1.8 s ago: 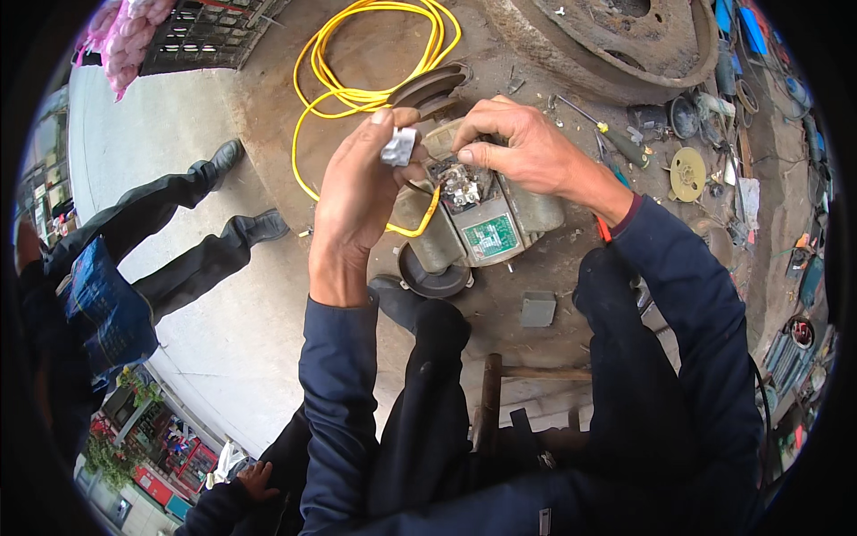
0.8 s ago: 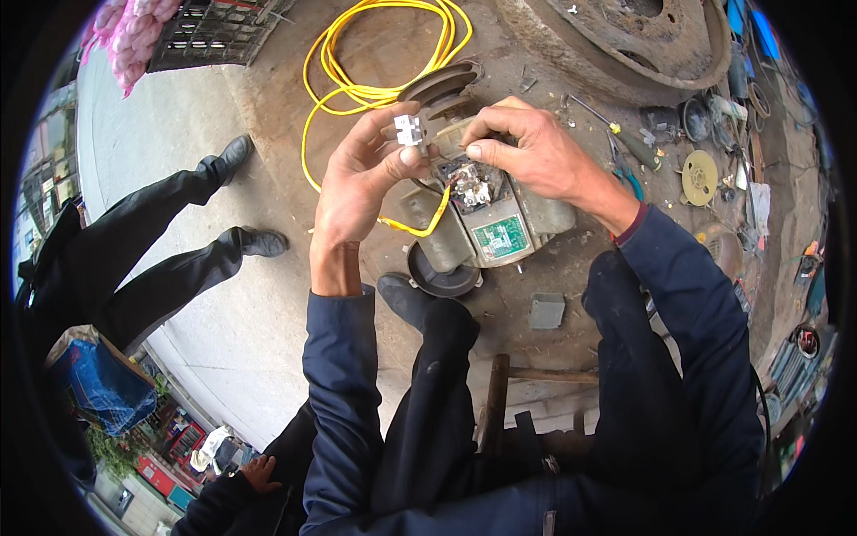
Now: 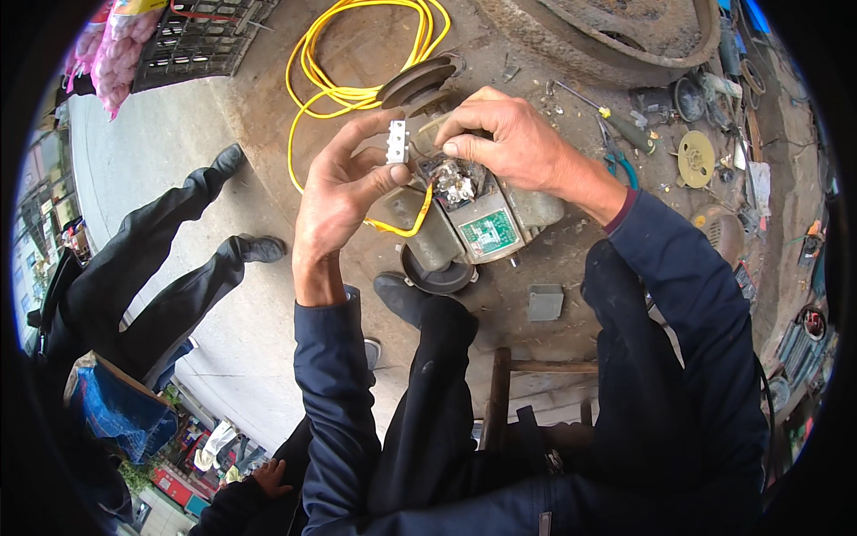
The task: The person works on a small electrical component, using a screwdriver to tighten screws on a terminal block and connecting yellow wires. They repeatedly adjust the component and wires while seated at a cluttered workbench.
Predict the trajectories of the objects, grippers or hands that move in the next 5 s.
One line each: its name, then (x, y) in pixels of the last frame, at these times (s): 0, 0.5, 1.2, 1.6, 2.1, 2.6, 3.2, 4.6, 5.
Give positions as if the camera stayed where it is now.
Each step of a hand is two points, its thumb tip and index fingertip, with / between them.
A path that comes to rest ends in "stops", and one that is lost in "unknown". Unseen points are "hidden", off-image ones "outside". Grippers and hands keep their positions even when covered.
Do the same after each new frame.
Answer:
white terminal block: (396, 142) (403, 135) (407, 137) (404, 140) (399, 138) (392, 134) (394, 134) (403, 129) (409, 123)
left hand: (412, 170)/(398, 118) (407, 150)/(405, 124) (411, 149)/(407, 130) (410, 149)/(410, 136) (399, 146)/(406, 141) (389, 141)/(396, 134) (393, 145)/(397, 135) (406, 144)/(398, 131) (410, 149)/(399, 128)
right hand: (453, 149)/(443, 140) (442, 143)/(439, 134) (436, 139)/(437, 133) (432, 140)/(433, 136) (431, 138)/(436, 134) (430, 133)/(433, 131) (428, 133)/(433, 132) (438, 130)/(433, 130) (443, 131)/(436, 129)

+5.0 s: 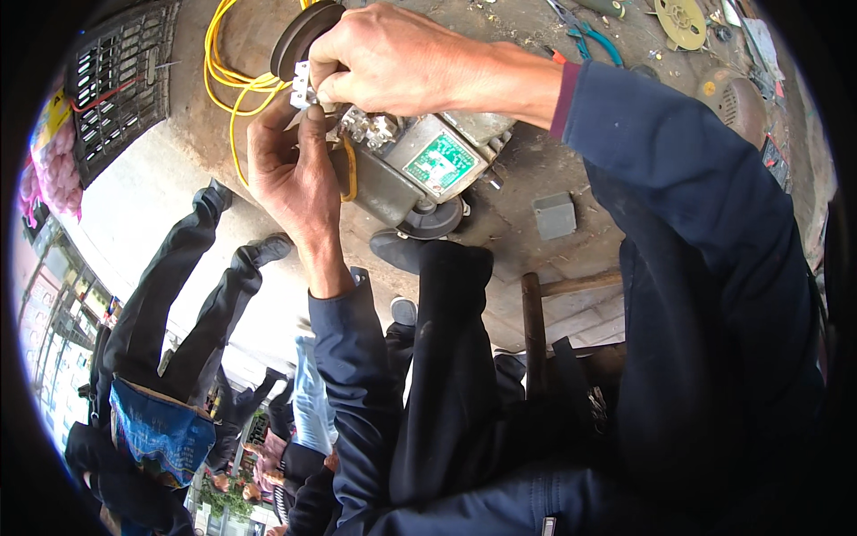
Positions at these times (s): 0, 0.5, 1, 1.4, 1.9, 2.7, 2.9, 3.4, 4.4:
white terminal block: (303, 86) (303, 82) (325, 88) (330, 86) (332, 86) (339, 79) stops
green and yellow handled screwdriver: (595, 4) (595, 4) (595, 4) (595, 4) (595, 4) outside outside (404, 2) outside
left hand: (315, 110)/(296, 96) (322, 105)/(303, 95) (345, 105)/(318, 98) (343, 110)/(323, 99) (344, 110)/(323, 102) (353, 100)/(328, 91) stops
right hand: (333, 77)/(332, 78) (340, 76)/(340, 77) (345, 67)/(338, 60) (376, 27)/(369, 19) (601, 15)/outside outside outside outside outside

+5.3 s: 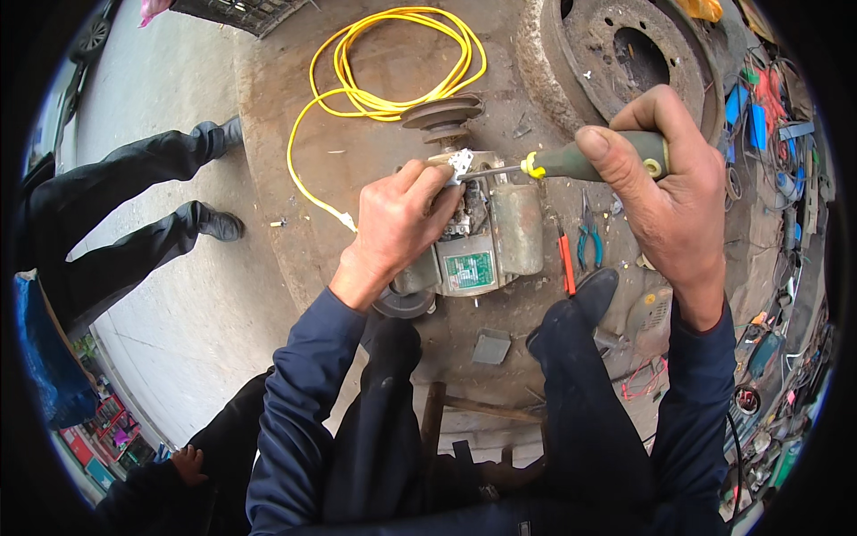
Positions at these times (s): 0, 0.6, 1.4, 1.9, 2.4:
green and yellow handled screwdriver: (558, 162) (551, 152) (577, 143) (548, 137) (555, 139)
right hand: (587, 139)/(613, 124) (579, 132)/(609, 106) (612, 191)/(631, 125) (606, 119)/(619, 90) (601, 137)/(622, 101)

